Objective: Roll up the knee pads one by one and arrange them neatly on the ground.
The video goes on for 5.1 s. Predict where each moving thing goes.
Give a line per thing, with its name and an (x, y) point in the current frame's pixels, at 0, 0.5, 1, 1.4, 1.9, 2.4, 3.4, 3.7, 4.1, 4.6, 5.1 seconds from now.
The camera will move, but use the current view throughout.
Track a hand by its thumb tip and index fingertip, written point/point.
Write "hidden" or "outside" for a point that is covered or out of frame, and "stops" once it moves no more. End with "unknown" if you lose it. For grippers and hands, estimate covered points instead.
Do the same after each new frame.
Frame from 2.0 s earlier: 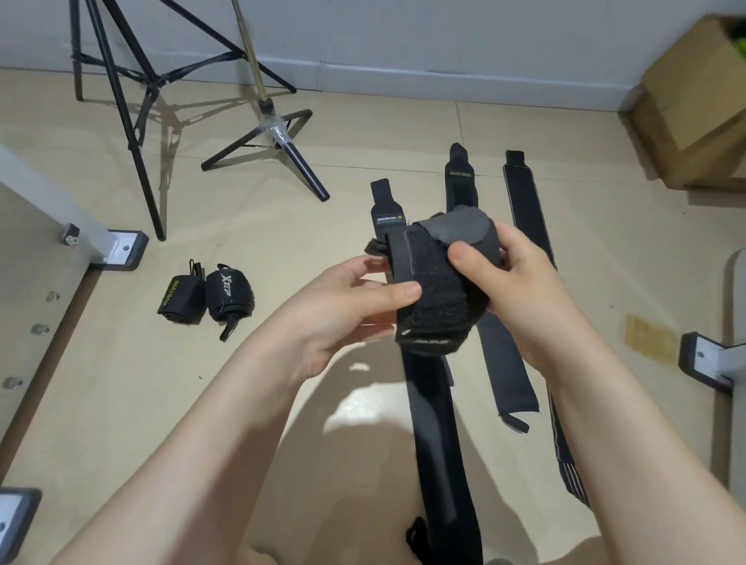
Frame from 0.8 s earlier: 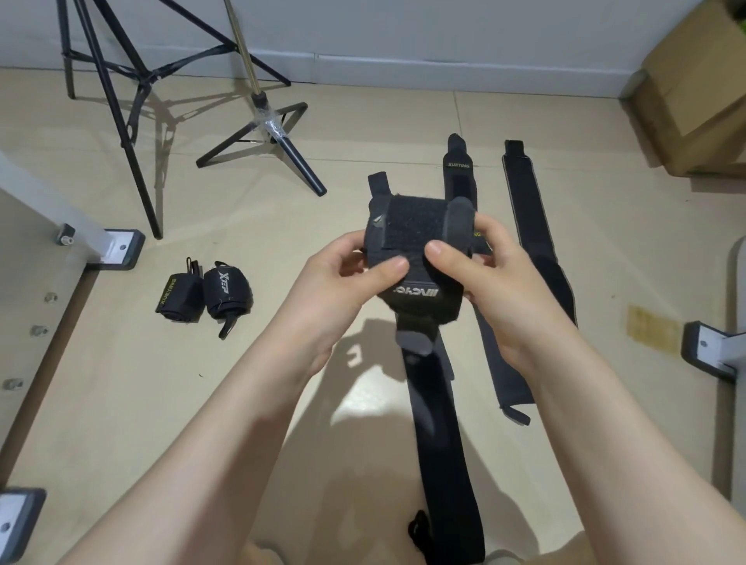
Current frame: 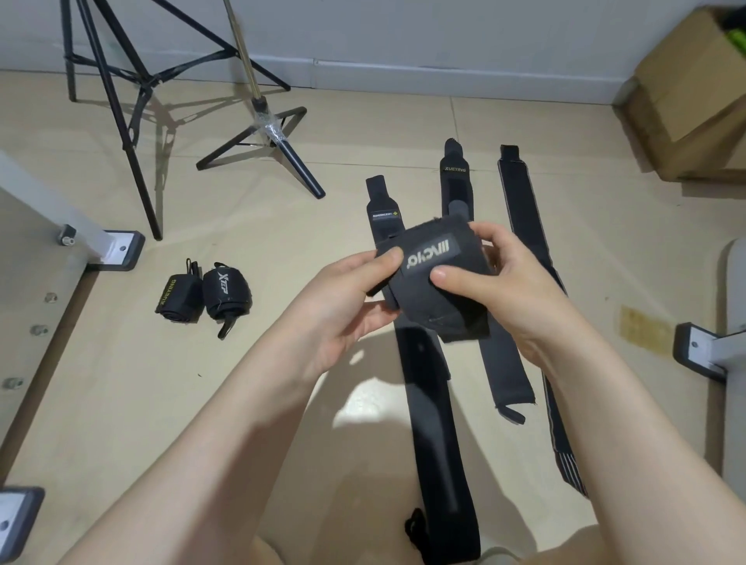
dark gray knee wrap with white NCYO logo: (434, 275) (410, 229) (414, 224) (413, 252) (394, 251) (383, 264) (339, 266) (287, 301) (286, 311) (277, 307) (277, 307)
gray-striped Manueklear knee wrap: (424, 373) (424, 373) (424, 373) (424, 373) (424, 373) (424, 373) (424, 373) (424, 373) (424, 373) (424, 373) (401, 341)
left hand: (407, 255)/(417, 258) (384, 232)/(389, 245) (384, 238)/(402, 278) (382, 228)/(407, 248) (383, 226)/(388, 243) (368, 234)/(374, 252) (336, 258)/(312, 244) (295, 293)/(266, 285) (281, 305)/(266, 295) (370, 361)/(379, 352) (376, 359)/(392, 337)
right hand: (431, 267)/(446, 225) (426, 263)/(451, 223) (438, 238)/(422, 220) (415, 272)/(435, 275) (393, 280)/(409, 289) (376, 283)/(416, 201) (337, 279)/(360, 250) (309, 299)/(336, 279) (332, 332)/(339, 316) (419, 352)/(424, 336) (427, 361)/(444, 356)

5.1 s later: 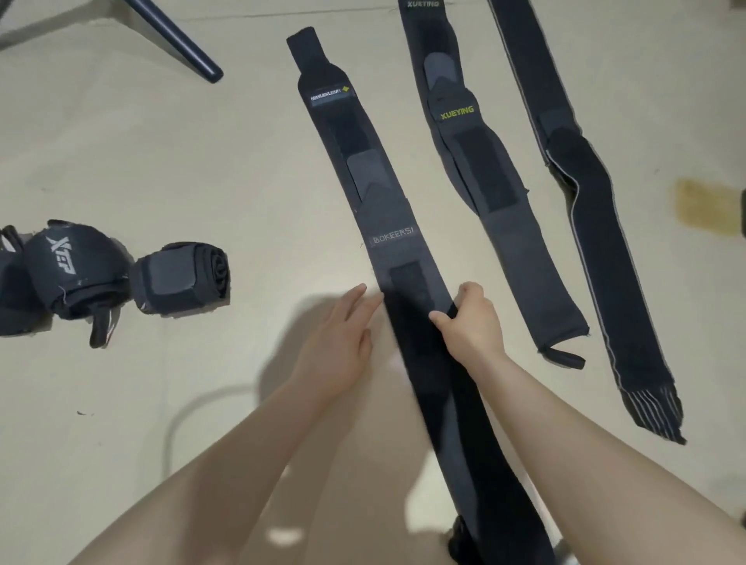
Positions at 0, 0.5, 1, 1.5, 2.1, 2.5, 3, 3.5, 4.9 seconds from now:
gray-striped Manueklear knee wrap: (415, 309) (358, 290) (340, 325) (311, 207) (325, 227) (337, 256) (350, 267) (352, 279) (324, 338)
left hand: (363, 325)/(379, 287) (388, 265)/(407, 272) (378, 395)/(362, 349) (358, 281)/(346, 236) (368, 387)/(381, 347) (411, 453)/(390, 461) (402, 450)/(391, 455) (389, 484)/(400, 449) (336, 478)/(349, 471)
right hand: (437, 310)/(458, 297) (395, 328)/(383, 282) (425, 360)/(422, 332) (419, 359)/(409, 351) (452, 475)/(437, 455) (447, 441)/(427, 434) (427, 444)/(431, 441) (424, 407)/(414, 405) (429, 474)/(421, 470)

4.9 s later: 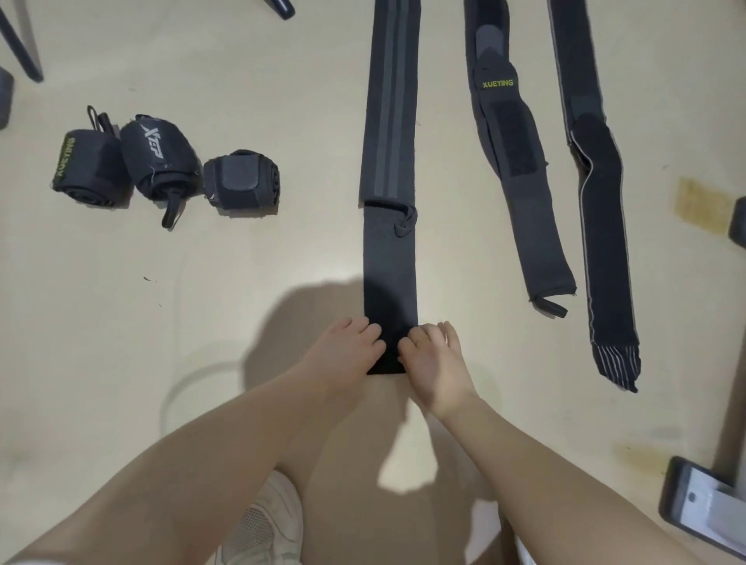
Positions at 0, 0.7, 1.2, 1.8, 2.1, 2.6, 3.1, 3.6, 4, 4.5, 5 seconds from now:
gray-striped Manueklear knee wrap: (389, 192) (392, 232) (393, 229) (393, 221) (393, 209) (392, 193) (392, 178) (393, 180) (396, 185) (394, 210) (394, 205)
left hand: (345, 369)/(357, 364) (375, 402)/(375, 412) (388, 397)/(374, 394) (388, 363)/(385, 348) (381, 323)/(377, 311) (373, 324)/(370, 301) (385, 270)/(383, 257) (393, 269)/(383, 255) (396, 278)/(386, 262) (385, 342)/(376, 325) (388, 311)/(380, 301)
right hand: (421, 381)/(416, 373) (404, 415)/(416, 412) (409, 380)/(413, 388) (416, 364)/(414, 356) (406, 335)/(411, 330) (411, 284)/(415, 275) (424, 297)/(403, 269) (419, 249)/(413, 261) (434, 266)/(426, 254) (390, 315)/(384, 325) (385, 339)/(390, 311)

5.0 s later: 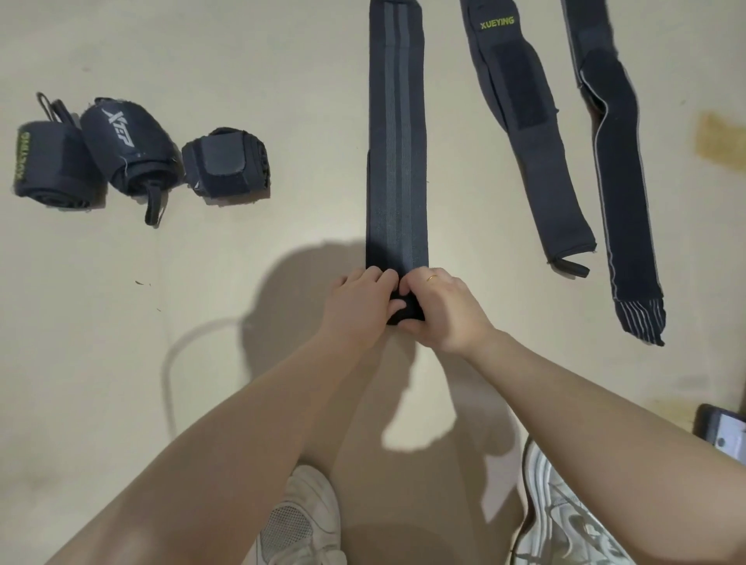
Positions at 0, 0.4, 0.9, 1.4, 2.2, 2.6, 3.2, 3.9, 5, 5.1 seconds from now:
gray-striped Manueklear knee wrap: (397, 175) (397, 172) (396, 157) (404, 150) outside outside outside outside outside hidden
left hand: (402, 291)/(392, 280) (395, 276)/(385, 283) (402, 247)/(383, 245) (384, 241)/(382, 257) outside unknown
right hand: (402, 320)/(403, 290) (416, 309)/(415, 283) (425, 255)/(426, 251) (417, 252)/(417, 245) outside unknown

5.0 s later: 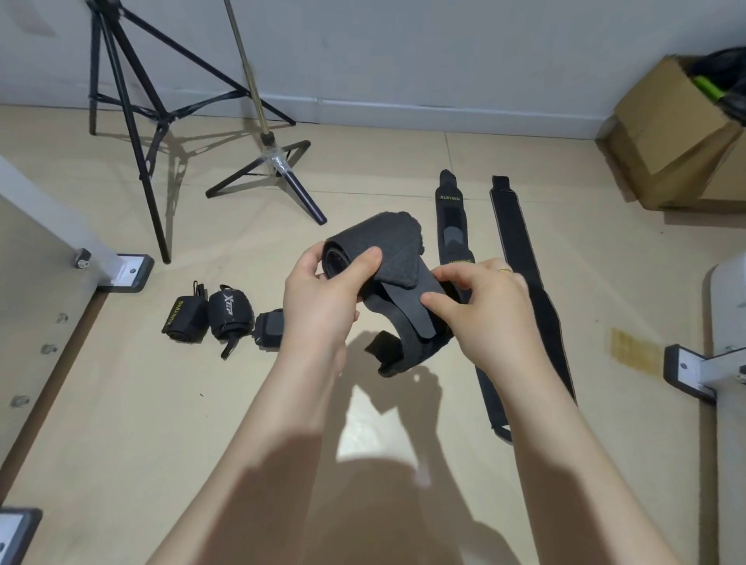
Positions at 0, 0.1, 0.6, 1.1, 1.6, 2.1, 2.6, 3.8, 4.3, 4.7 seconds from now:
gray-striped Manueklear knee wrap: (385, 270) (380, 271) (393, 269) (382, 260) (380, 260) (412, 301) (417, 278) (416, 297) (410, 288) (418, 287)
left hand: (376, 245)/(355, 237) (373, 244)/(352, 232) (392, 252)/(360, 216) (376, 250)/(351, 218) (363, 242)/(350, 225) (386, 257)/(380, 238) (412, 307)/(402, 265) (419, 319)/(405, 256) (410, 271)/(393, 287) (405, 292)/(393, 283)
right hand: (425, 289)/(427, 269) (420, 292)/(424, 283) (429, 289)/(439, 305) (421, 287)/(422, 297) (434, 277)/(441, 250) (406, 307)/(424, 224) (426, 264)/(424, 237) (433, 284)/(435, 250) (417, 297)/(441, 222) (449, 254)/(435, 245)

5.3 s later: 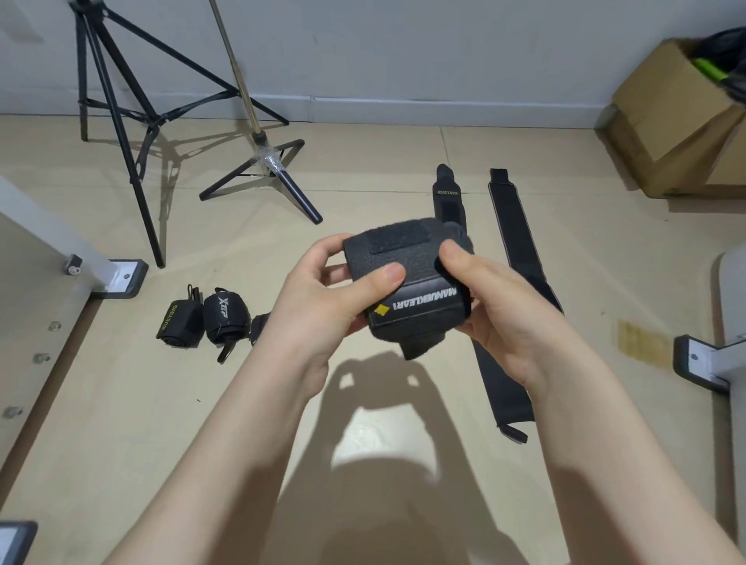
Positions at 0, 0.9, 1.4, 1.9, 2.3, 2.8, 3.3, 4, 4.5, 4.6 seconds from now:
gray-striped Manueklear knee wrap: (410, 280) (397, 258) (365, 243) (400, 265) (399, 275) (405, 274) (385, 310) (332, 325) (322, 319) (320, 319)
left hand: (401, 268)/(377, 235) (405, 266)/(370, 221) (350, 232)/(358, 249) (354, 249)/(418, 307) (417, 281)/(380, 256) (397, 267)/(392, 274) (355, 272)/(368, 295) (284, 329)/(280, 310) (279, 355)/(282, 322) (282, 354)/(281, 317)
right hand: (429, 249)/(409, 259) (416, 244)/(409, 260) (393, 275)/(399, 275) (405, 261)/(383, 258) (402, 253)/(408, 253) (402, 266)/(430, 245) (382, 305)/(390, 278) (339, 314)/(340, 325) (326, 323)/(339, 319) (321, 324)/(338, 319)

